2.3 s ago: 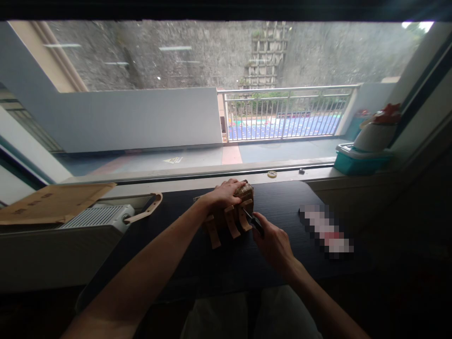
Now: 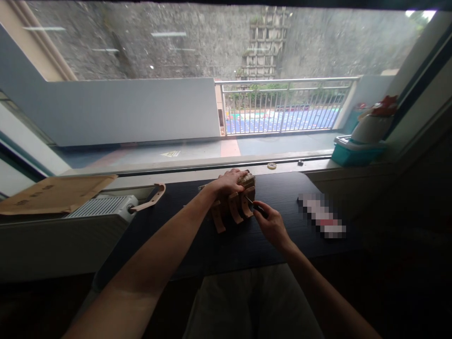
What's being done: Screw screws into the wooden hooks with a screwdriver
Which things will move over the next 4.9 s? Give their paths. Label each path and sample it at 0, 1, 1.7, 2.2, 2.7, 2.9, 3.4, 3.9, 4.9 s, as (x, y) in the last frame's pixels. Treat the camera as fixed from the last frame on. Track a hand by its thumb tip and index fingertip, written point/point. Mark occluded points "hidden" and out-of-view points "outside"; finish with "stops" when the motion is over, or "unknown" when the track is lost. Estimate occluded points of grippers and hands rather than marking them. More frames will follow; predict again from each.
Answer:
right hand: (256, 210)/(253, 203) (258, 213)/(250, 202) (258, 211)/(254, 202) (255, 209)/(252, 203) (264, 213)/(258, 204) (263, 216)/(256, 206) (260, 214)/(256, 204) (259, 211)/(257, 204) (262, 215)/(254, 205)

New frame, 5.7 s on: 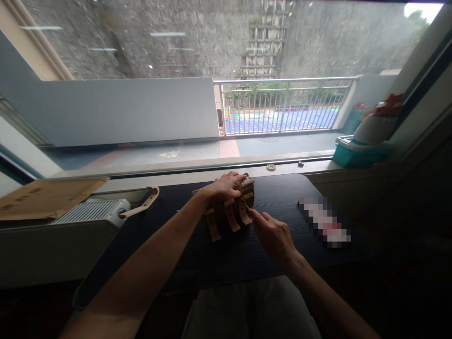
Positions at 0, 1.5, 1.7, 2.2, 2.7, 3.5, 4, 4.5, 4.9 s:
black-handled screwdriver: (253, 213) (253, 212) (254, 212) (253, 212) (254, 212) (254, 213) (250, 203) (246, 198) (245, 197)
wooden rack with three hooks: (230, 208) (229, 208) (230, 209) (229, 208) (229, 208) (228, 209) (224, 204) (221, 200) (221, 200)
left hand: (240, 195)/(248, 178) (240, 195)/(248, 178) (240, 195)/(249, 178) (240, 195)/(249, 178) (239, 194)/(246, 177) (238, 196)/(247, 177) (234, 188)/(242, 172) (232, 184)/(240, 170) (232, 184)/(241, 171)
right hand: (257, 221)/(250, 210) (261, 222)/(251, 212) (257, 219)/(253, 209) (258, 221)/(249, 212) (256, 219)/(256, 206) (256, 218)/(252, 209) (255, 211)/(249, 203) (250, 204)/(244, 197) (248, 203)/(242, 197)

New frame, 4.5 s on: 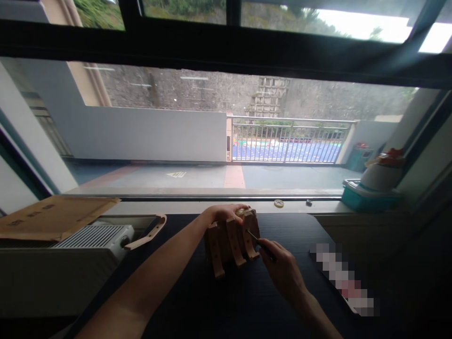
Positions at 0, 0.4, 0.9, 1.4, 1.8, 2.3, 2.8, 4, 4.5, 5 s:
black-handled screwdriver: (259, 242) (259, 242) (266, 250) (270, 252) stops
wooden rack with three hooks: (232, 241) (232, 241) (239, 253) stops
left hand: (245, 226)/(253, 209) (246, 226)/(253, 210) (255, 236)/(262, 219) stops
right hand: (263, 250)/(257, 241) (262, 249)/(254, 241) (272, 258)/(263, 256) (274, 260)/(268, 249) (274, 257)/(270, 251) (274, 261)/(267, 256) (276, 264)/(269, 256) (276, 260)/(273, 251) (276, 258)/(274, 253) (275, 262)/(268, 259)

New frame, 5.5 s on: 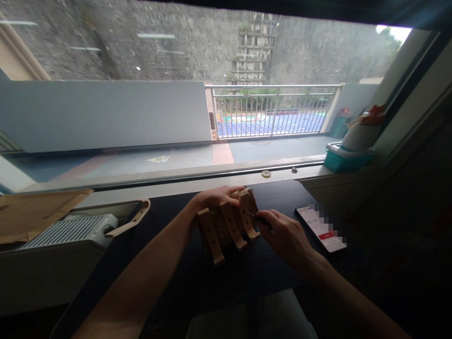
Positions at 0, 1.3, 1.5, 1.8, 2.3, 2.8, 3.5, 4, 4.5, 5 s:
right hand: (262, 223)/(257, 219) (264, 223)/(260, 215) (268, 223)/(258, 220) (262, 220)/(260, 218) (265, 221)/(257, 217) (270, 227)/(263, 219) (267, 229)/(258, 221) (268, 231)/(258, 225) (267, 227)/(261, 227) (271, 232)/(261, 218)

